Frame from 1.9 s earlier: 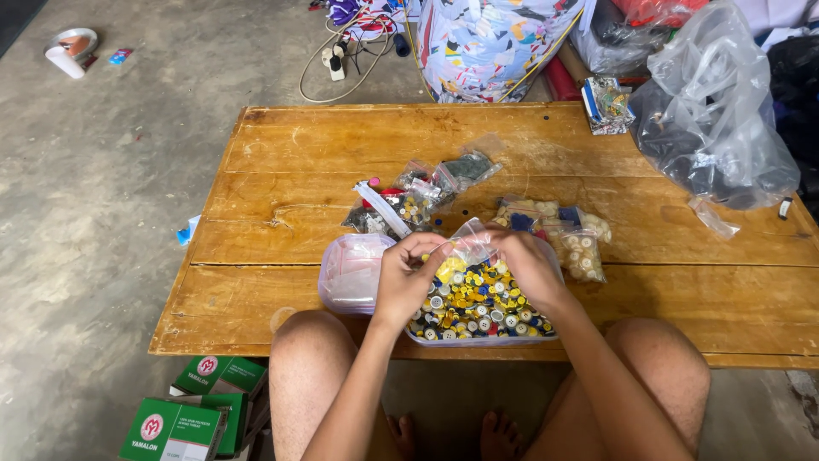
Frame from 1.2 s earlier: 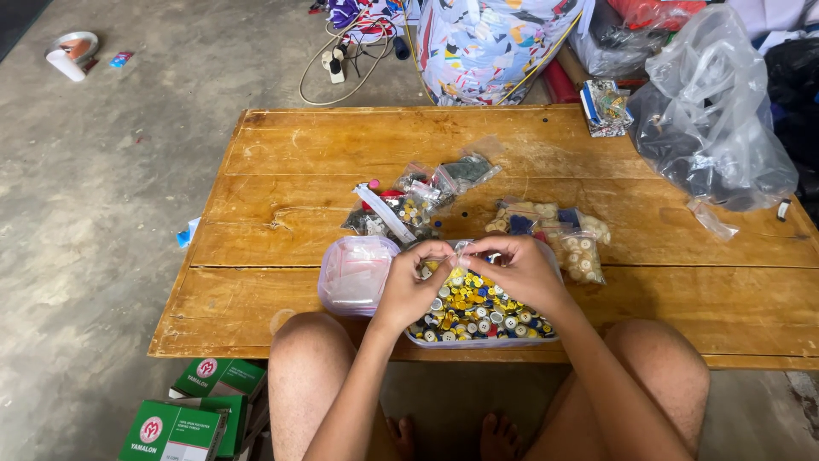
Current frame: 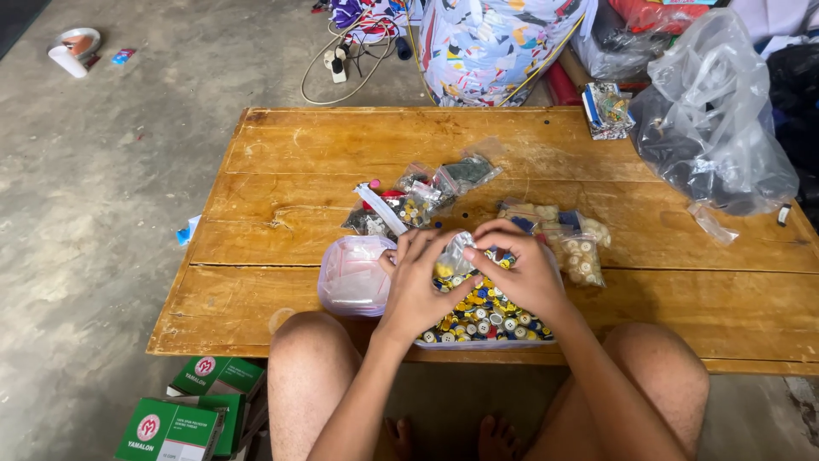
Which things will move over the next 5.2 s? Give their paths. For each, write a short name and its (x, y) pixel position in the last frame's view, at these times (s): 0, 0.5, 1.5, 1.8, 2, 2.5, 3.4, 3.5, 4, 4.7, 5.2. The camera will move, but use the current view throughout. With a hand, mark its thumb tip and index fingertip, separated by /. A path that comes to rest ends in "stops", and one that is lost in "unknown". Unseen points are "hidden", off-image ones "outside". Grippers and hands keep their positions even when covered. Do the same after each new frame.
small clear zip bag of yellow buttons: (453, 256) (448, 264) (457, 266) (465, 263) (446, 256) (430, 249) (446, 253) (448, 255) (439, 247) (434, 248) (421, 252)
left hand: (475, 281)/(461, 234) (468, 277)/(462, 237) (471, 268)/(478, 259) (456, 252)/(471, 252) (430, 238)/(459, 248) (423, 233)/(444, 230) (457, 253)/(458, 241) (466, 259)/(462, 243) (432, 233)/(452, 235) (420, 231)/(449, 235) (394, 226)/(437, 237)
right hand: (467, 251)/(468, 254) (461, 258)/(460, 265) (478, 243)/(467, 258) (486, 232)/(474, 235) (483, 247)/(476, 250) (476, 288)/(481, 288) (480, 236)/(472, 232) (481, 237)/(470, 234) (494, 246)/(496, 241) (489, 265)/(478, 253) (481, 281)/(479, 273)

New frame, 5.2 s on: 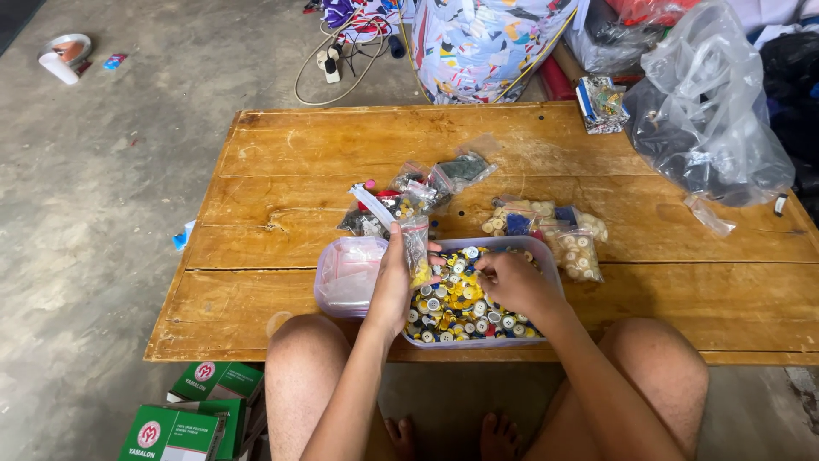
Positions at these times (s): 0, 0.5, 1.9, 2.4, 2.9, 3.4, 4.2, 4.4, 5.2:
small clear zip bag of yellow buttons: (417, 251) (417, 251) (418, 252) (419, 252) (421, 253) (425, 248) (426, 247) (426, 247) (437, 247)
left hand: (389, 225)/(433, 236) (397, 225)/(431, 234) (399, 225)/(433, 238) (398, 224)/(433, 239) (409, 227)/(431, 237) (452, 260)/(447, 243) (453, 260)/(451, 248) (453, 257)/(451, 250) (450, 237)/(460, 248)
right hand: (478, 279)/(476, 271) (477, 291)/(473, 285) (480, 298)/(480, 294) (480, 299)/(481, 298) (471, 292)/(473, 299) (463, 258)/(454, 249) (458, 267)/(451, 250) (457, 265)/(450, 252) (467, 253)/(462, 238)

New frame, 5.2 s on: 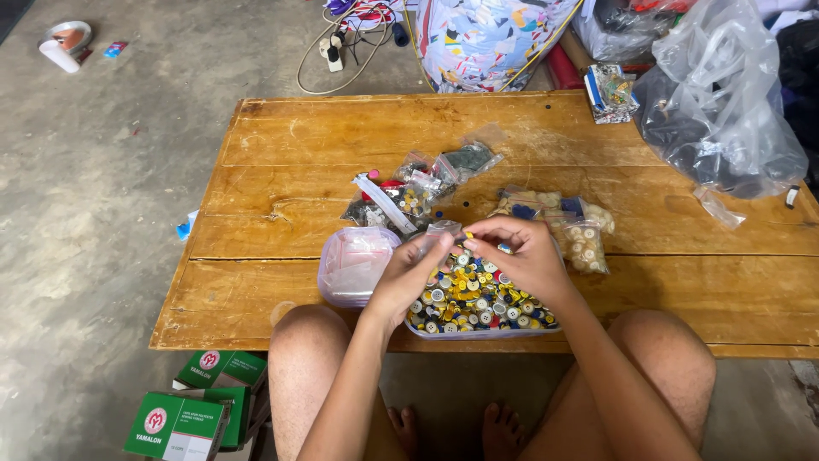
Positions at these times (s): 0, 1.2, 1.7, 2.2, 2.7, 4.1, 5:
small clear zip bag of yellow buttons: (440, 239) (413, 241) (414, 243) (414, 243) (448, 256) (459, 254) (418, 245)
left hand: (453, 230)/(463, 240) (378, 214)/(432, 218) (380, 215)/(432, 217) (384, 214)/(432, 218) (453, 237)/(463, 248) (458, 245)/(470, 251) (398, 216)/(435, 233)
right hand: (471, 245)/(465, 230) (492, 280)/(493, 276) (482, 280)/(483, 278) (479, 287)/(485, 286) (474, 258)/(475, 247) (480, 238)/(481, 233) (520, 273)/(523, 274)

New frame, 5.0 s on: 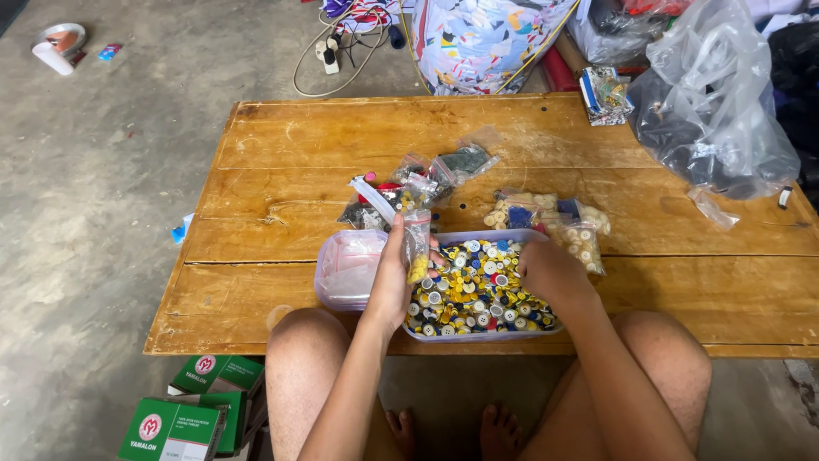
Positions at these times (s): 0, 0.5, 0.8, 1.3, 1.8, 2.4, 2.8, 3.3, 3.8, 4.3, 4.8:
small clear zip bag of yellow buttons: (416, 246) (418, 246) (420, 246) (421, 248) (421, 249) (424, 249) (424, 250) (430, 252) (457, 254) (455, 256) (466, 242)
left hand: (396, 216)/(433, 233) (398, 215)/(437, 238) (400, 215)/(438, 237) (402, 217)/(440, 237) (402, 217)/(440, 238) (407, 219)/(440, 234) (407, 219)/(441, 234) (415, 222)/(449, 232) (466, 250)/(476, 245) (470, 258)/(469, 240) (472, 272)/(468, 244)
right hand: (518, 273)/(521, 274) (515, 264)/(524, 267) (513, 266)/(520, 275) (512, 301)/(504, 289) (500, 283)/(499, 280) (507, 292)/(503, 285) (504, 287)/(502, 284) (490, 245)/(481, 241) (484, 240)/(475, 229) (475, 243)/(462, 240) (490, 227)/(483, 226)

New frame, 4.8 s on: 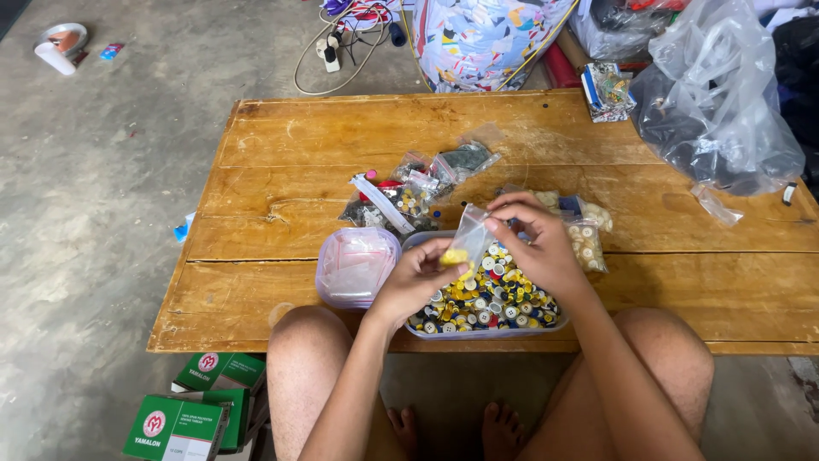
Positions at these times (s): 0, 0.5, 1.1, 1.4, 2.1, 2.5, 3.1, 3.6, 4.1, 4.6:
small clear zip bag of yellow buttons: (467, 239) (461, 223) (437, 228) (429, 231) (426, 231) (426, 231) (427, 232) (443, 242) (456, 246) (457, 245)
small yellow button: hidden hidden hidden hidden hidden hidden (461, 264) (477, 231) stops
left hand: (472, 269)/(469, 242) (453, 247)/(450, 230) (427, 228)/(433, 221) (426, 232)/(434, 219) (421, 225)/(437, 213) (422, 225)/(438, 217) (427, 226)/(438, 218) (439, 226)/(457, 232) (468, 248)/(469, 229) (471, 252)/(471, 228)
right hand: (491, 224)/(484, 223) (493, 218)/(487, 217) (472, 270)/(467, 263) (470, 276)/(468, 273) (464, 288)/(460, 273) (462, 286)/(461, 276) (462, 260)/(456, 257) (482, 232)/(477, 222) (482, 232)/(473, 218) (482, 234)/(470, 216)

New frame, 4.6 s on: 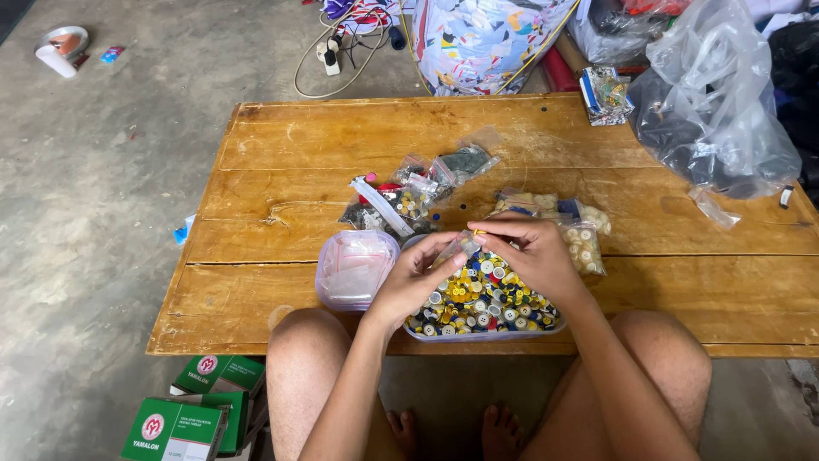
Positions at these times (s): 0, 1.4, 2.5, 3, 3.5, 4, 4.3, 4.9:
small clear zip bag of yellow buttons: (457, 248) (459, 257) (433, 242) (398, 231) (401, 233) stops
left hand: (471, 255)/(471, 231) (478, 265)/(476, 240) (421, 225)/(447, 228) (372, 216)/(398, 211) (373, 217)/(399, 212) stops
right hand: (482, 237)/(470, 219) (483, 251)/(480, 246) (495, 241)/(496, 252) (463, 293)/(457, 288) (460, 298)/(457, 292) (460, 294)/(460, 297) (464, 289)/(462, 295) (464, 289)/(459, 288)

